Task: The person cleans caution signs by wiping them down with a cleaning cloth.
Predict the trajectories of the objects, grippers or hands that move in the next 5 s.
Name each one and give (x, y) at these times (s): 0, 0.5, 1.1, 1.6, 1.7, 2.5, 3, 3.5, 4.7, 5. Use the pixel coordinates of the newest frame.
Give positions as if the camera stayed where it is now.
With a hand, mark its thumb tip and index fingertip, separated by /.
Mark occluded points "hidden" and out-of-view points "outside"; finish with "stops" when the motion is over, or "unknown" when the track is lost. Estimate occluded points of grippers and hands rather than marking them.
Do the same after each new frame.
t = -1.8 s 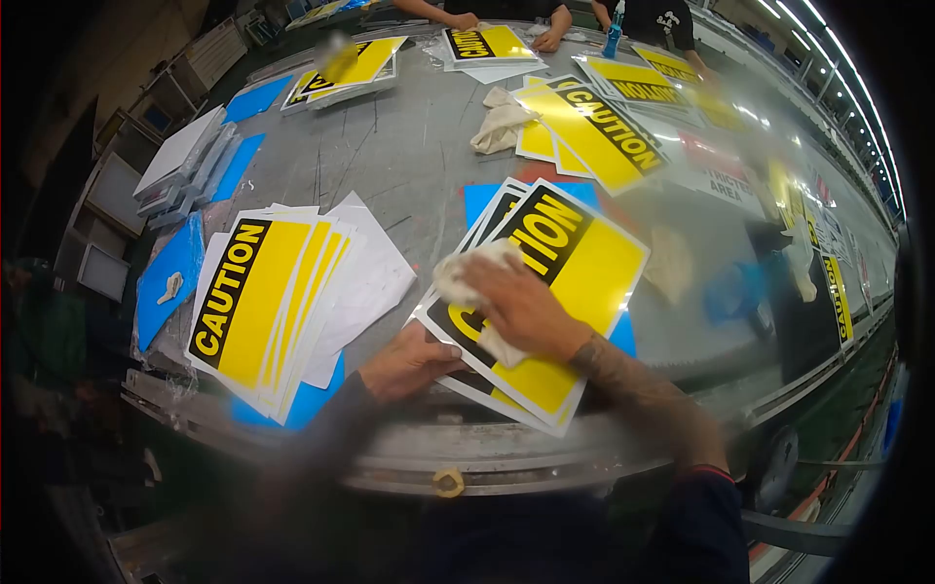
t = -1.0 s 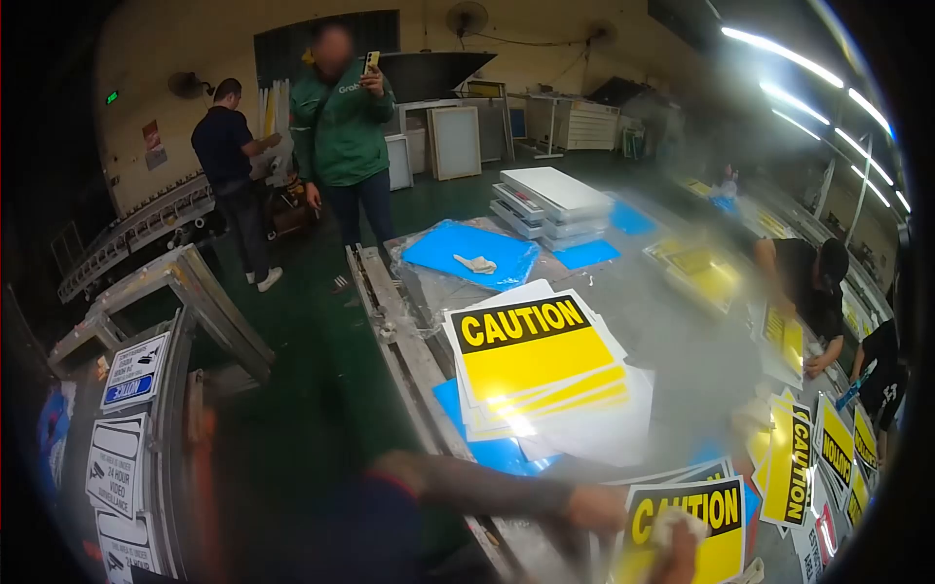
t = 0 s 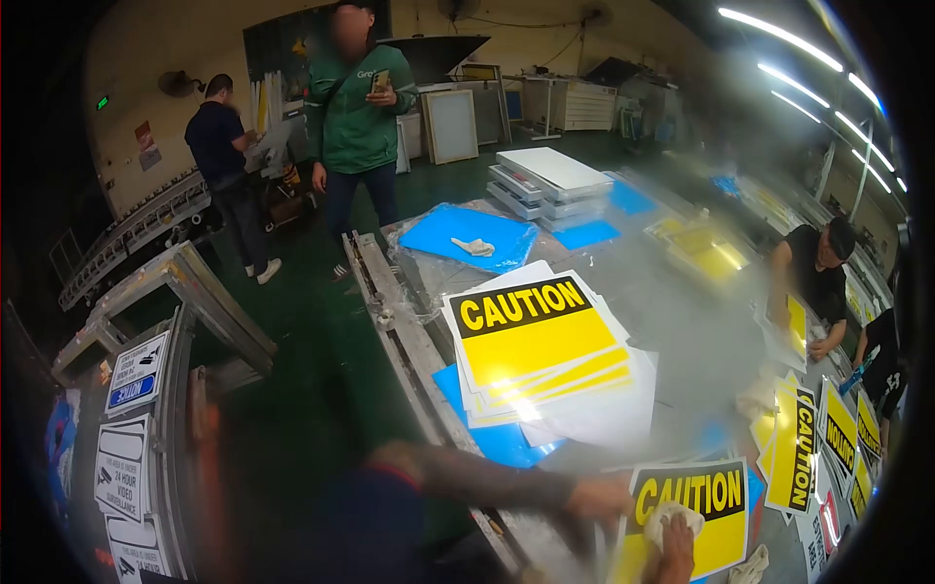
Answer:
yellow caution sign: (690, 523) (691, 506) (691, 502) (688, 505) (685, 503) (687, 505) (689, 502) (684, 505) stops
white cleaning cloth: (671, 526) (657, 529) (668, 541) (662, 580) (694, 570) (685, 562) (650, 575) (663, 571) outside (683, 577)
left hand: (616, 517)/(643, 498) (632, 517)/(649, 507) (623, 505)/(639, 485) (625, 505)/(639, 483) (635, 502)/(644, 483) stops
right hand: (656, 544)/(667, 519) (633, 562)/(655, 532) (649, 565)/(664, 539) outside/(667, 572) (690, 572)/(702, 556) (678, 576)/(690, 554) outside/(653, 572) (662, 576)/(667, 562) (661, 556)/(668, 558) (646, 566)/(654, 566)

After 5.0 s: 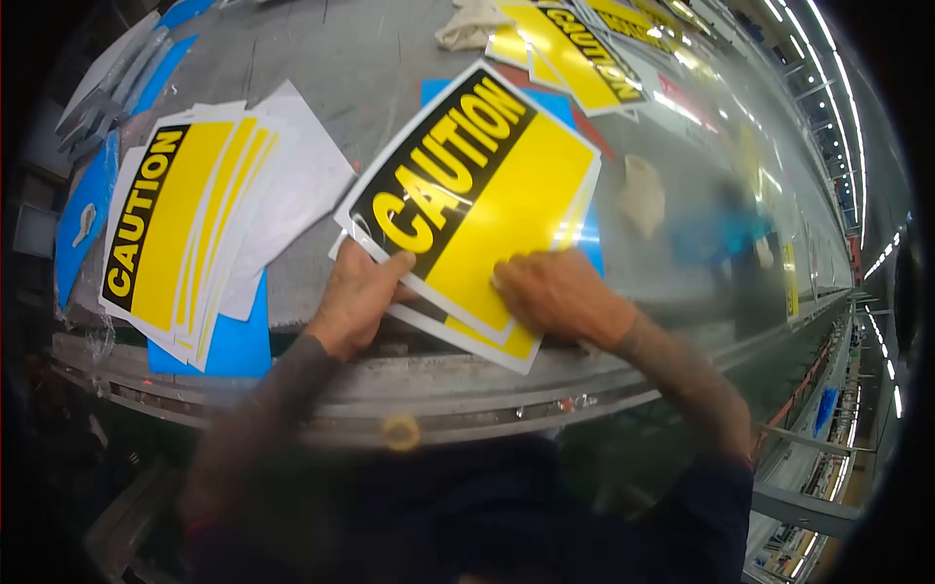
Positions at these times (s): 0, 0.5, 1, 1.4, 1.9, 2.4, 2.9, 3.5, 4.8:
yellow caution sign: (470, 197) (473, 198) (468, 200) (470, 201) (475, 202) (478, 197) (477, 193) (486, 208) (156, 221)
white cleaning cloth: (570, 264) (534, 175) (527, 144) (521, 109) (476, 89) (450, 115) (462, 110) (437, 153) (534, 159)
left hand: (410, 255)/(402, 228) (413, 259)/(403, 228) (412, 254)/(404, 219) (411, 255)/(407, 219) (407, 256)/(402, 222) (409, 240)/(412, 209) (408, 263)/(415, 215) (409, 272)/(423, 227) (175, 282)/(158, 257)
right hand: (509, 289)/(519, 281) (546, 194)/(533, 173) (531, 163)/(516, 145) (519, 119)/(511, 97) (472, 96)/(463, 83) (445, 127)/(437, 107) (463, 118)/(455, 94) (438, 166)/(429, 132) (533, 159)/(520, 114)

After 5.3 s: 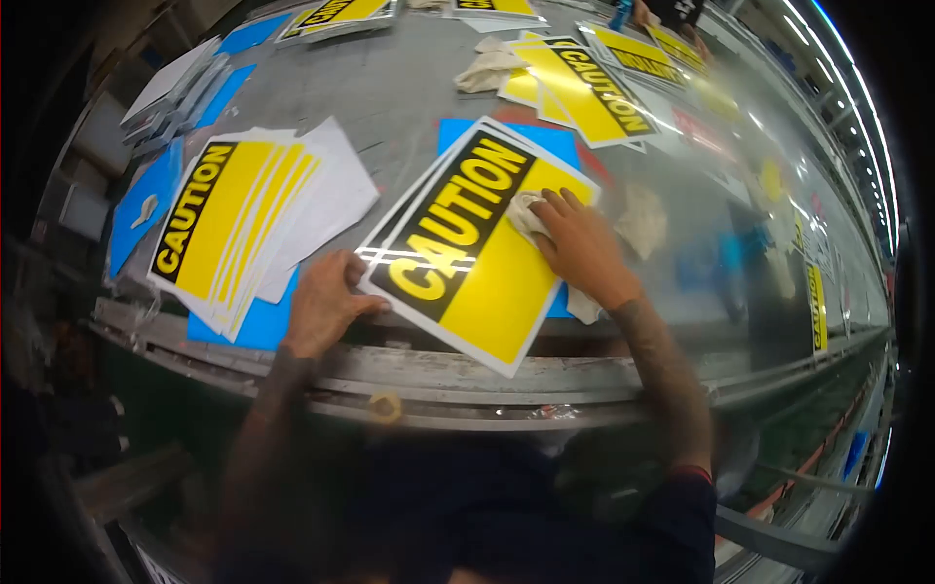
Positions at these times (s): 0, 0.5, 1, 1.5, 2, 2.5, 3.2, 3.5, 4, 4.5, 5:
yellow caution sign: (485, 248) (485, 248) (485, 248) (485, 248) (485, 248) (485, 248) (480, 232) (478, 231) (479, 226) (481, 225) (484, 232)
white cleaning cloth: (544, 234) (560, 247) (560, 247) (560, 247) (560, 247) (560, 247) (560, 247) (560, 247) (550, 240) (508, 253) (523, 189)
blue spray bottle: (719, 258) (714, 260) (604, 268) (610, 248) (716, 264) stops
left hand: (381, 310)/(352, 281) (378, 298)/(353, 259) (345, 254)/(341, 247) (345, 246)/(341, 242) (386, 306)/(360, 258) (393, 274)/(354, 233) (363, 236)/(355, 231) (357, 231)/(354, 237) (357, 199)/(368, 199) (398, 251)/(409, 230) (401, 254)/(405, 236)
right hand: (530, 237)/(528, 205) (753, 211)/(763, 199) (549, 254)/(563, 247) (537, 194)/(547, 183) (767, 214)/(761, 209) (775, 249)/(768, 213) (773, 245)/(783, 233) (802, 286)/(829, 282) (537, 242)/(536, 198) (495, 245)/(478, 212) (502, 145)/(502, 120)

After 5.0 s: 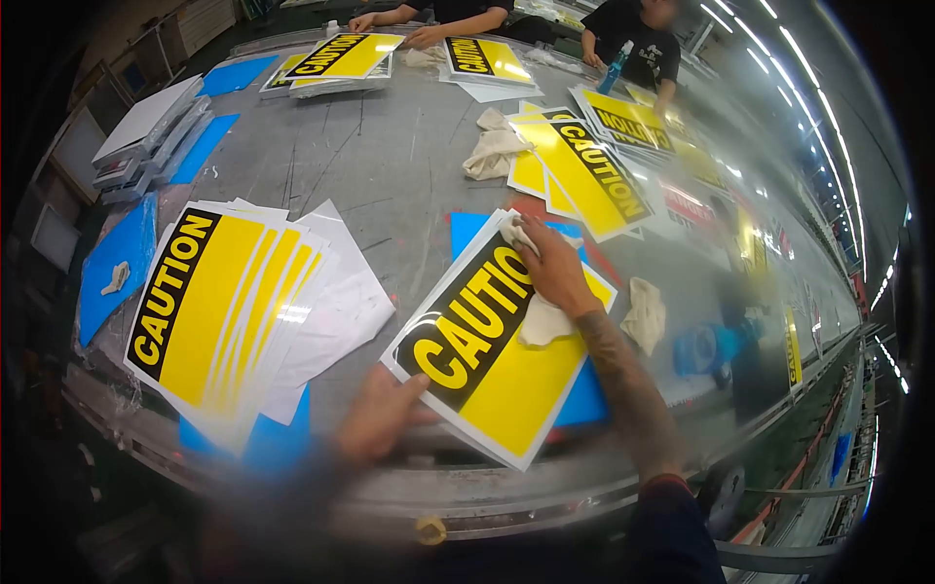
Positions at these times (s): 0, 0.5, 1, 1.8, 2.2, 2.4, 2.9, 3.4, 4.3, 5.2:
yellow caution sign: (498, 336) (466, 304) (498, 331) (502, 337) (507, 337) (510, 324) (520, 325) (507, 330) (505, 327) (499, 322)
white cleaning cloth: (535, 289) (429, 309) (445, 392) (504, 287) (515, 275) (476, 372) (485, 401) (526, 388) (541, 351) (518, 307)
left hand: (430, 378)/(427, 352) (435, 374)/(435, 351) (426, 395)/(435, 363) (433, 397)/(439, 355) (434, 400)/(434, 359) (432, 401)/(431, 358) (450, 395)/(445, 355) (439, 397)/(440, 358) stops
right hand: (520, 248)/(520, 219) (435, 337)/(418, 299) (438, 404)/(400, 367) (486, 260)/(480, 234) (496, 251)/(495, 222) (457, 372)/(439, 339) (484, 412)/(462, 383) (528, 383)/(502, 359) (529, 337)/(514, 309) (508, 260)/(502, 237)

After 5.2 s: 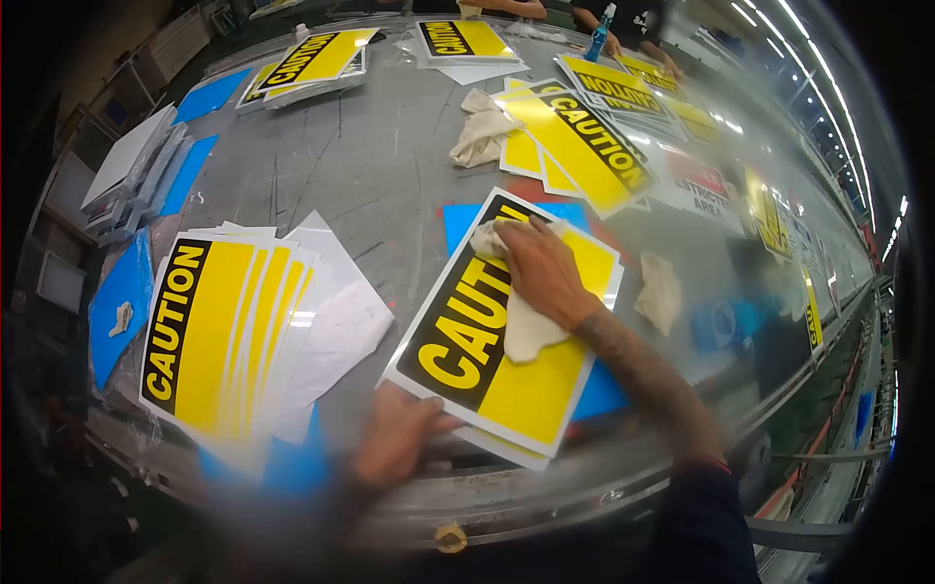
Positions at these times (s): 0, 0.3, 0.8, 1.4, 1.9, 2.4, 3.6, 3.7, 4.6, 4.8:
yellow caution sign: (504, 318) (503, 318) (504, 319) (505, 319) (504, 316) (507, 325) (524, 323) (524, 325) (515, 324) (515, 324)
white cleaning cloth: (523, 299) (513, 315) (514, 319) (505, 315) (502, 311) (518, 249) (552, 352) (574, 335) (531, 290) (528, 313)
right hand: (506, 252)/(497, 227) (505, 273)/(493, 248) (501, 289)/(480, 263) (488, 279)/(471, 256) (477, 287)/(461, 266) (505, 212)/(501, 188) (544, 343)/(530, 310) (564, 319)/(551, 291) (503, 249)/(497, 222) (495, 283)/(481, 255)

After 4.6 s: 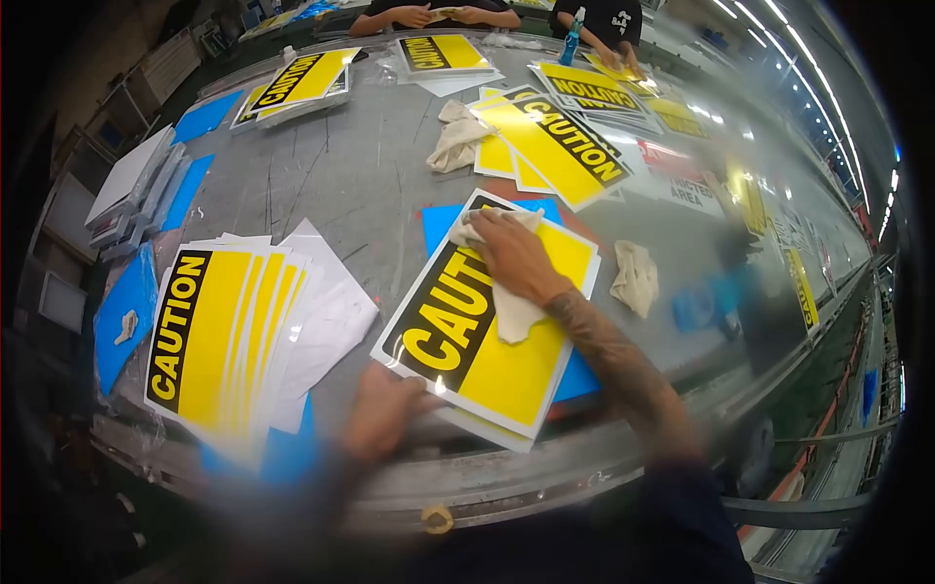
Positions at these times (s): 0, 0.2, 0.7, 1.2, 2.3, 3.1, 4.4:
white cleaning cloth: (505, 280) (503, 300) (506, 303) (497, 305) (471, 296) (508, 256) (511, 350)
left hand: (426, 383)/(426, 349) (427, 384)/(425, 349) (424, 383)/(426, 349) (423, 385)/(427, 352) (424, 384)/(426, 349) (424, 378)/(426, 348) (417, 359)/(427, 347)
right hand: (477, 243)/(470, 218) (469, 274)/(456, 249) (466, 262)/(464, 235) (463, 261)/(461, 241) (448, 300)/(432, 270) (485, 224)/(482, 195) (486, 314)/(474, 287)

